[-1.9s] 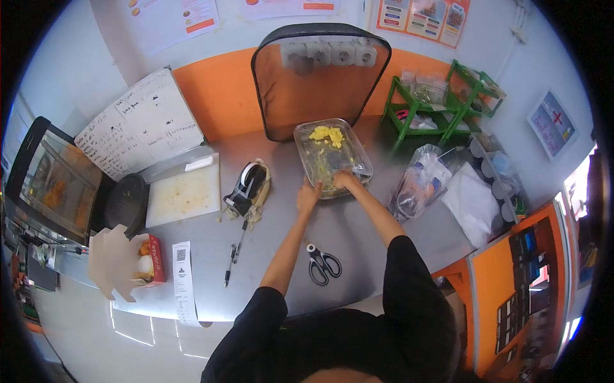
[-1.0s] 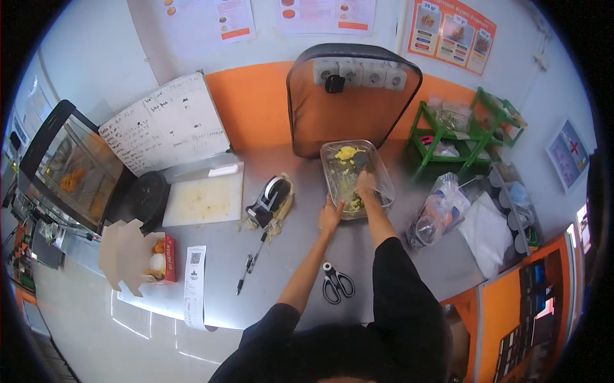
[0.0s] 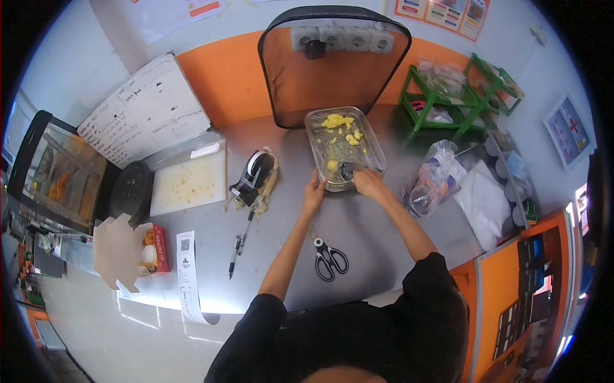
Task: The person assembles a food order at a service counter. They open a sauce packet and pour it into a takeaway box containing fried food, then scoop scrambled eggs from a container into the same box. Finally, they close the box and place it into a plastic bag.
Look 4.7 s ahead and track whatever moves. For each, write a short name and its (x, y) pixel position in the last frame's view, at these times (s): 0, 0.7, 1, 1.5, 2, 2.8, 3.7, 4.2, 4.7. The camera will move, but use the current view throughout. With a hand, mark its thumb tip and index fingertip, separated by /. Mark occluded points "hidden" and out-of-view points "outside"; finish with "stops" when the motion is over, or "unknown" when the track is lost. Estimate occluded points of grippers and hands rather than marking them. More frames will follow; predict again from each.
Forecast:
metal measuring scoop: (346, 170) (338, 159) (333, 170) (339, 156) (334, 157) (334, 176) (347, 170) (338, 175) (339, 166)
portion of scrambled egg: hidden hidden hidden (328, 166) (329, 167) (332, 179) (337, 172) (336, 179) (336, 165)
left hand: (325, 177)/(316, 168) (326, 180)/(317, 170) (326, 181)/(318, 172) (323, 180)/(315, 170) (324, 179)/(316, 170) (321, 181)/(313, 172) (329, 176)/(318, 164) (334, 187)/(317, 168) (330, 188)/(316, 169)
right hand: (358, 179)/(357, 177) (347, 165)/(347, 165) (340, 172)/(338, 169) (348, 167)/(347, 165) (347, 169)/(345, 167) (350, 177)/(346, 175) (353, 172)/(351, 162) (347, 178)/(345, 178) (359, 167)/(357, 168)

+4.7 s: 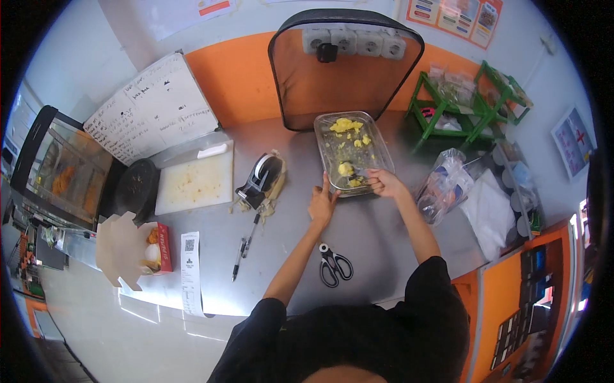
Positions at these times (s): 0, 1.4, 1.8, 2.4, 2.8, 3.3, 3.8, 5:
metal measuring scoop: (348, 170) (368, 170) (204, 211) (116, 231) (128, 240) (133, 241) (128, 255) (129, 262)
red and cream takeaway box: (105, 249) (105, 249) (105, 249) (126, 252) (122, 258) (122, 257) (118, 259) (115, 262)
portion of scrambled egg: (345, 169) (366, 167) (208, 204) (120, 226) (135, 238) (141, 238) (137, 254) (145, 262)
left hand: (338, 192)/(325, 172) (313, 250)/(311, 237) (139, 298)/(141, 293) (151, 256)/(135, 239) (147, 280)/(143, 272) (137, 273)/(139, 271) (134, 273)/(137, 272) (133, 275)/(132, 274)
right hand: (368, 173)/(366, 173) (390, 181)/(391, 180) (225, 210)/(223, 213) (119, 216)/(118, 219) (126, 225)/(129, 229) (132, 225)/(135, 230) (126, 251)/(131, 248) (134, 262)/(135, 260)

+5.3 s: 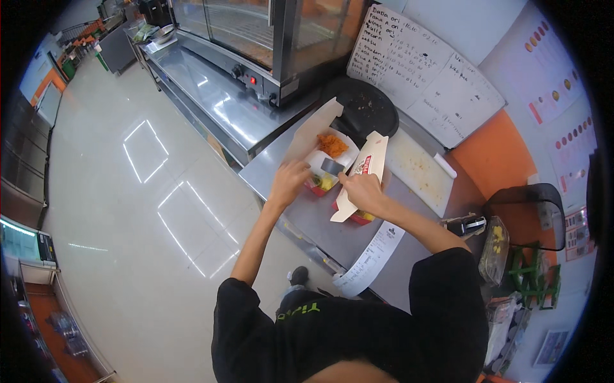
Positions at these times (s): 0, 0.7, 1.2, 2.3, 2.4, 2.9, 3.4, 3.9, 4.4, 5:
metal measuring scoop: (332, 168) (341, 163) (489, 268) hidden hidden hidden hidden hidden hidden hidden
red and cream takeaway box: (325, 161) (343, 157) stops
long paper receipt: (374, 257) (374, 257) (374, 257) (374, 257) (381, 246) (386, 250) (393, 234) (399, 247) (393, 255) (393, 255)
ballpoint pen: (424, 265) (424, 265) (424, 265) (424, 265) (424, 265) (402, 257) (408, 275) (415, 256) (425, 267) (425, 267)
left hand: (304, 179)/(308, 176) (280, 233)/(281, 228) (302, 247)/(299, 238) (353, 273)/(361, 261) (354, 273)/(365, 257) (366, 269)/(385, 240) (370, 266)/(388, 242) (362, 290)/(384, 264) (317, 260)/(329, 255) (335, 208)/(328, 198)
right hand: (350, 189)/(345, 182) (357, 171)/(353, 163) (488, 282)/(487, 278) (425, 263)/(427, 273) (412, 266)/(415, 275) (387, 255)/(389, 252) (392, 268)/(396, 266) (407, 259)/(412, 261) (318, 253)/(320, 238) (393, 207)/(392, 211)

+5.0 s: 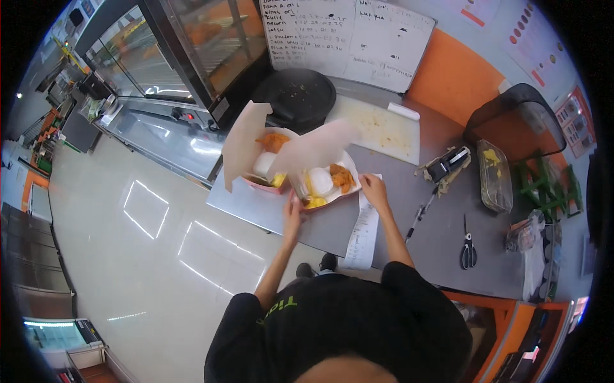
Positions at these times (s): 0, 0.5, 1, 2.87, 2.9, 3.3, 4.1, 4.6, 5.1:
red and cream takeaway box: (324, 182) (329, 188) (330, 188) (331, 186) (332, 185) (333, 194) (333, 205) stops
left hand: (300, 198)/(293, 190) (281, 147)/(280, 139) (310, 158)/(321, 142) (299, 158)/(304, 150) (300, 160)/(307, 154) (305, 178)/(311, 173) (297, 202)/(300, 189) (310, 227)/(319, 214) (318, 231)/(317, 204)
right hand: (361, 175)/(363, 178) (399, 185)/(400, 178) (359, 179)/(367, 161) (370, 181)/(368, 172) (370, 184)/(367, 174) (376, 192)/(373, 185) (356, 222)/(369, 197) (363, 221)/(357, 213) (354, 230)/(352, 217)

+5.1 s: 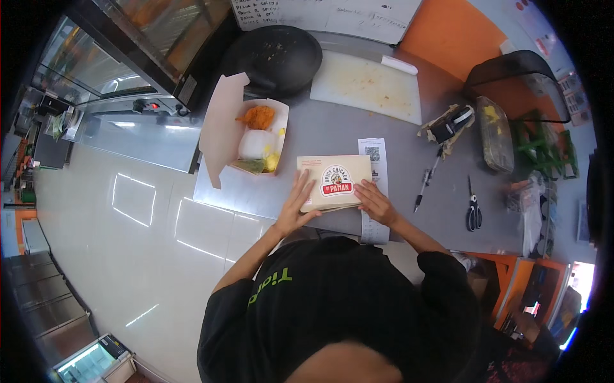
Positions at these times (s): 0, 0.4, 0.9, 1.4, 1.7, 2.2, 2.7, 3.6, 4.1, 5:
red and cream takeaway box: (334, 183) (335, 181) (334, 180) (341, 167) (338, 168) (337, 167) (340, 168) (337, 167) (335, 166) (455, 197)
portion of scrambled egg: (272, 162) (272, 162) (272, 162) (272, 162) (272, 162) (272, 162) (272, 162) (272, 162) (272, 162) (255, 172)
left hand: (322, 213)/(317, 184) (318, 211)/(324, 189) (314, 206)/(325, 196) (319, 195)/(328, 189) (317, 196)/(326, 190) (315, 198)/(327, 191) (338, 195)/(339, 189) (337, 197)/(339, 187) (326, 201)/(327, 185) (251, 178)/(226, 164)
right hand: (360, 205)/(356, 192) (360, 201)/(356, 192) (359, 200)/(354, 192) (449, 126)/(452, 129) (448, 124)/(448, 122) (435, 131)/(435, 134) (443, 141)/(446, 141) (342, 193)/(349, 203) (342, 187)/(325, 148) (438, 181)/(460, 173)

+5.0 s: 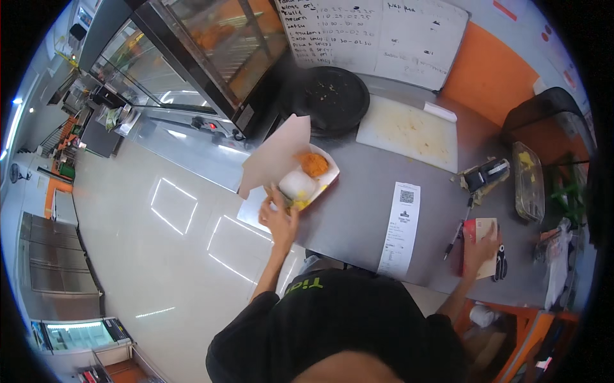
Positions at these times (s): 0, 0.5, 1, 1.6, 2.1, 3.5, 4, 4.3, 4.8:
red and cream takeaway box: (303, 179) (310, 190) (308, 195) (308, 189) (305, 190) (305, 199) stops
portion of scrambled egg: (300, 202) (292, 211) (274, 206) (274, 206) (274, 206) (276, 208) (278, 210) (277, 214) hidden
left hand: (295, 207)/(275, 190) (271, 210)/(254, 198) (259, 179)/(266, 169) (295, 149)/(291, 137) (285, 147)/(284, 145) (267, 179)/(276, 174) (274, 183)/(281, 182) (274, 198)/(283, 188) (285, 222)/(291, 207)
right hand: (468, 231)/(490, 224) (346, 180)/(346, 179) (353, 194)/(354, 179) (331, 152)/(343, 145) (339, 153)/(342, 152) (334, 212)/(347, 191) (335, 194)/(347, 181) (328, 218)/(338, 195) (328, 224)/(322, 214)

